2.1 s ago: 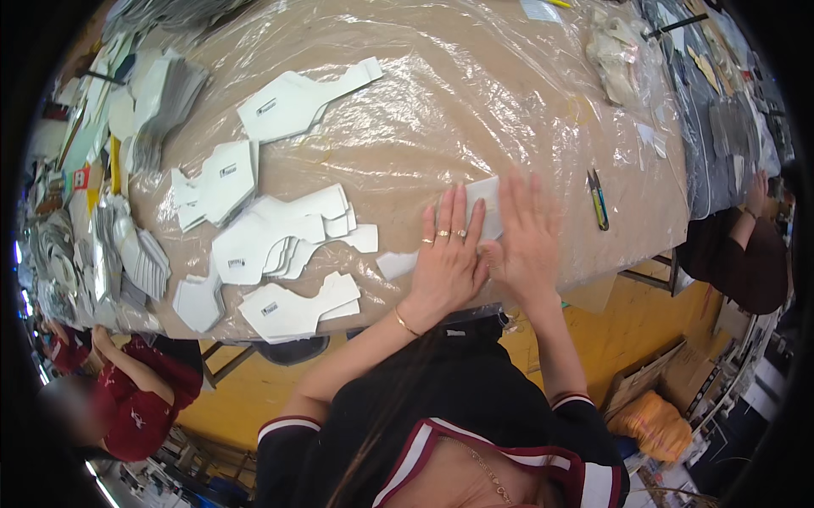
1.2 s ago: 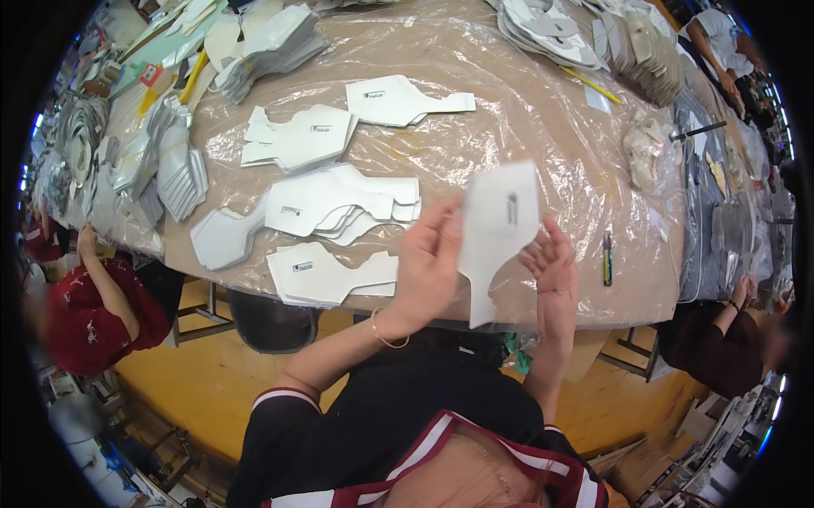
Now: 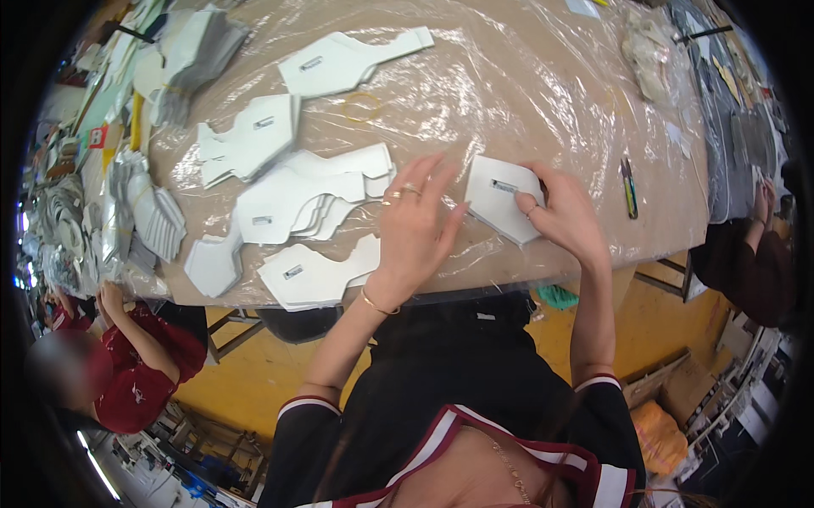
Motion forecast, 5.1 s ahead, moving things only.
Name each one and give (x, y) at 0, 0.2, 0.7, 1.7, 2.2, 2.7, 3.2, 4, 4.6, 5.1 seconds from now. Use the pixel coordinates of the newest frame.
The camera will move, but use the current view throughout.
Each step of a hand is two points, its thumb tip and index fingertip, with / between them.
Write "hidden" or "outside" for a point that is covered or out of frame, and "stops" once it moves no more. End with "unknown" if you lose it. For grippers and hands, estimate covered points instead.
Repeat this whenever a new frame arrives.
white shoe panel with FAGUO logo: (506, 199) (504, 200) (504, 210) (507, 215) (505, 211) (506, 213) (519, 192) (310, 274) stops
white shoe panel with FAGUO logo: (328, 65) (328, 65) (328, 65) (328, 65) (328, 65) (328, 65) (328, 65) (328, 65) (335, 66) (354, 18)
left hand: (462, 202)/(452, 157) (482, 222)/(482, 173) (480, 230)/(487, 185) (483, 232)/(485, 186) unknown
right hand: (526, 199)/(520, 171) (526, 194)/(535, 144) (511, 198)/(536, 149) (513, 199)/(537, 155) (507, 197)/(535, 151) (518, 198)/(540, 151) (523, 191)/(532, 174) (355, 165)/(351, 137) (357, 79)/(369, 39) (382, 48)/(390, 16)

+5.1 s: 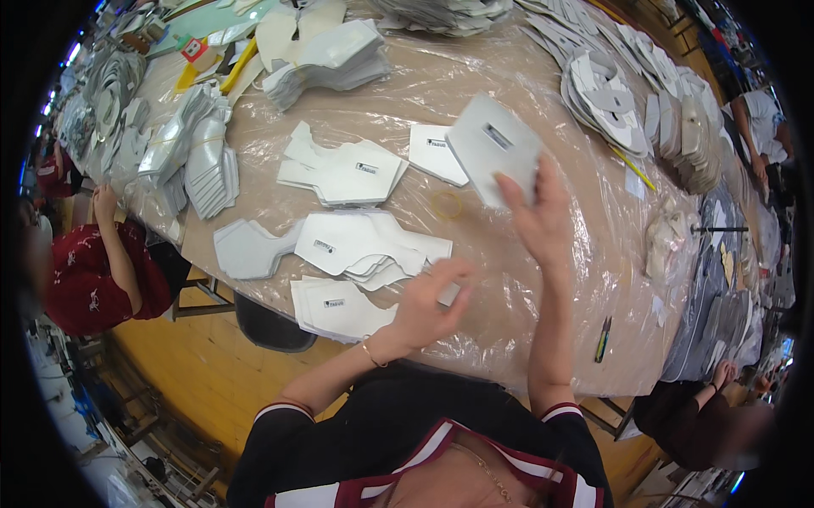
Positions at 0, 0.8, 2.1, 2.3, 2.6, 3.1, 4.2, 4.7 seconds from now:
white shoe panel with FAGUO logo: (497, 149) (528, 296) (516, 297) (519, 292) (512, 290) stops
left hand: (468, 289)/(474, 264) (502, 296)/(511, 266) (498, 295)/(503, 261) (487, 336)/(508, 309) (481, 343)/(503, 314) stops
right hand: (498, 178)/(513, 153) (528, 322)/(563, 261) (525, 302)/(536, 279) (531, 297)/(543, 279) (524, 291)/(535, 267) (522, 289)/(533, 263) (521, 285)/(534, 261) (522, 279)/(533, 262)

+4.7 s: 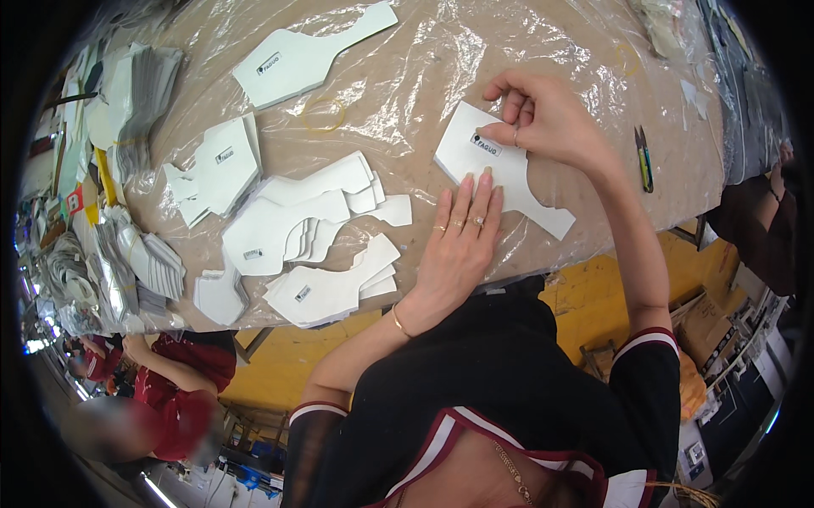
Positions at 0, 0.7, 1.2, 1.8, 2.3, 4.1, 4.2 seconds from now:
white shoe panel with FAGUO logo: (482, 155) (470, 154) (476, 148) (473, 139) (474, 151) (491, 161) (491, 161)
left hand: (492, 232)/(494, 190) (443, 205)/(456, 190) (462, 212)/(469, 202) (458, 202)/(462, 193) (446, 206)/(442, 194) (461, 203)/(461, 175) (462, 203)/(460, 175)
right hand: (491, 133)/(495, 101) (508, 184)/(492, 169) (490, 222)/(483, 199) (487, 190)/(480, 175) (481, 161)/(487, 142) (470, 188)/(489, 149) (465, 192)/(485, 147)

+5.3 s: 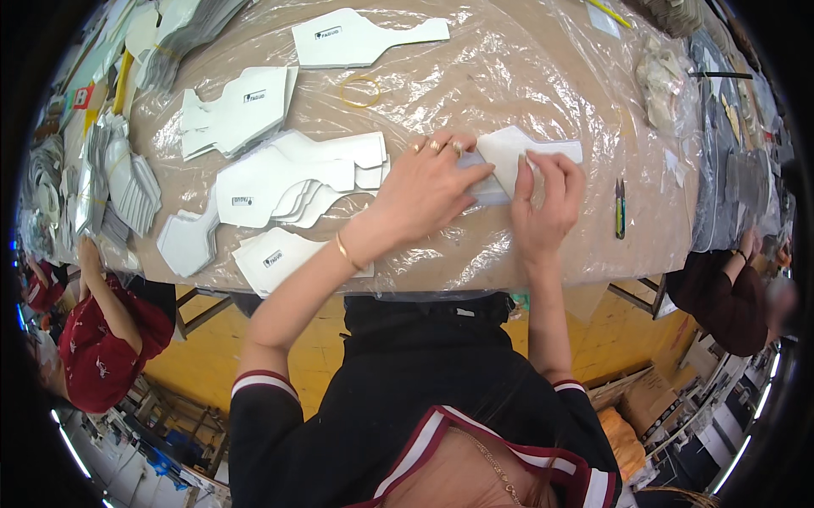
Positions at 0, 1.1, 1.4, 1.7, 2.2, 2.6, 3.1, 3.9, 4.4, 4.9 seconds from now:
white shoe panel with FAGUO logo: (499, 165) (502, 166) (502, 163) (505, 160) (502, 159) (505, 162) (505, 156) (505, 173) (506, 174) (514, 186)
left hand: (468, 194)/(492, 166) (464, 195)/(464, 168) (464, 195)/(466, 174) (463, 195)/(473, 186) (457, 200)/(471, 188) (469, 190)/(478, 181) (478, 194)/(485, 178) (458, 219)/(478, 194) (462, 219)/(474, 194) (480, 217)/(485, 202)
right hand: (520, 166)/(527, 154) (548, 136)/(552, 145) (548, 136)/(559, 134) (542, 139)/(552, 130) (540, 138)/(550, 128) (540, 142)/(556, 126) (493, 190)/(500, 180) (636, 292)/(638, 291) (629, 262)/(627, 266) (537, 201)/(546, 199)

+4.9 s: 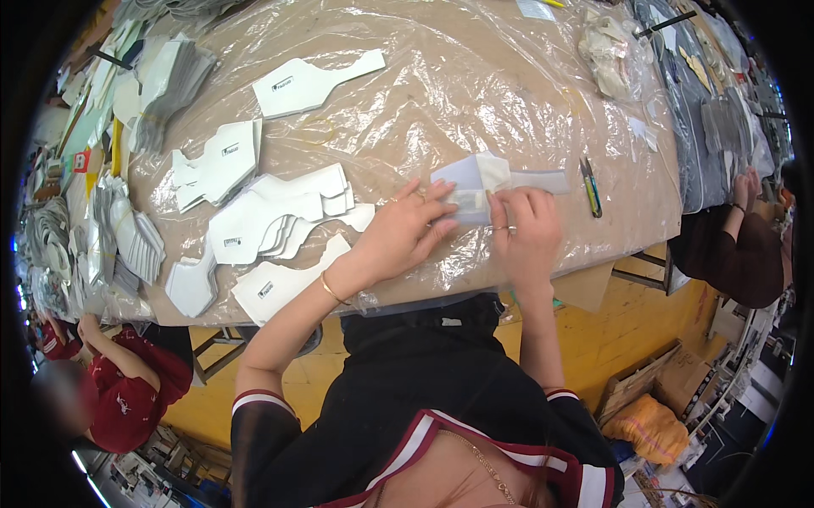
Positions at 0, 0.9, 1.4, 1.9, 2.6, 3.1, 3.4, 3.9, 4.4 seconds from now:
white shoe panel with FAGUO logo: (473, 188) (429, 216) (426, 218) (438, 216) (442, 212) (451, 209) (443, 210) stops
left hand: (446, 223)/(450, 209) (508, 229)/(472, 213) (483, 211)/(472, 214) (434, 222)/(422, 232) (444, 204)/(417, 212) (443, 195)/(434, 170) (420, 204)/(417, 177) (416, 196)/(402, 176) (412, 194)/(396, 177)
right hand: (497, 197)/(506, 193) (525, 187)/(531, 181) (495, 173)/(516, 154) (499, 172)/(526, 148) (463, 151)/(471, 137) (474, 147)/(484, 129) (474, 145)/(485, 126) stops

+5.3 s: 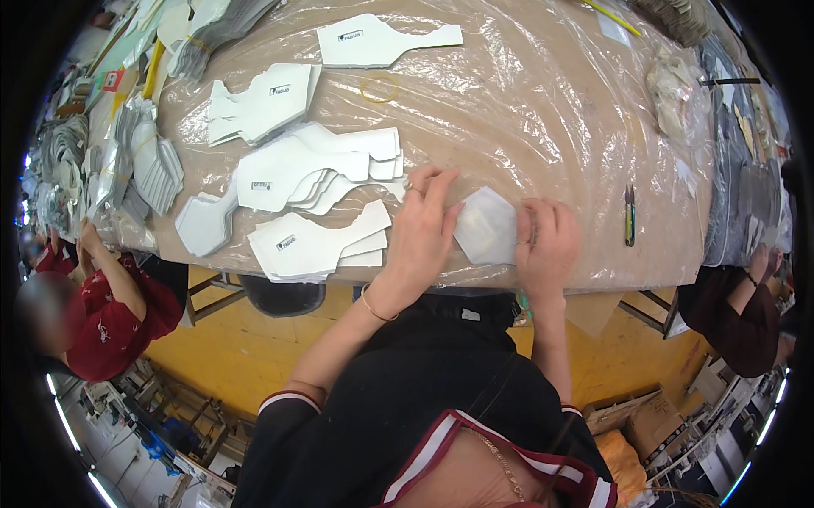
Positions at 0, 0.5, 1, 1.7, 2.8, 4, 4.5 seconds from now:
white shoe panel with FAGUO logo: (487, 227) (479, 233) (492, 226) (524, 282) (359, 182) (278, 160) (278, 160)
white shoe panel with FAGUO logo: (364, 41) (364, 41) (364, 41) (364, 41) (364, 41) (448, 99) (470, 158)
left hand: (456, 211)/(453, 173) (473, 292)/(471, 230) (397, 242)/(393, 204) (383, 212)/(380, 188) (312, 190)/(329, 173) (391, 140)/(371, 86) (449, 161)/(444, 115)
right hand: (514, 213)/(523, 198) (464, 267)/(476, 203) (440, 257)/(455, 198) (533, 301)/(527, 266) (359, 147)/(361, 150) (473, 105)/(473, 111) (499, 170)/(508, 175)

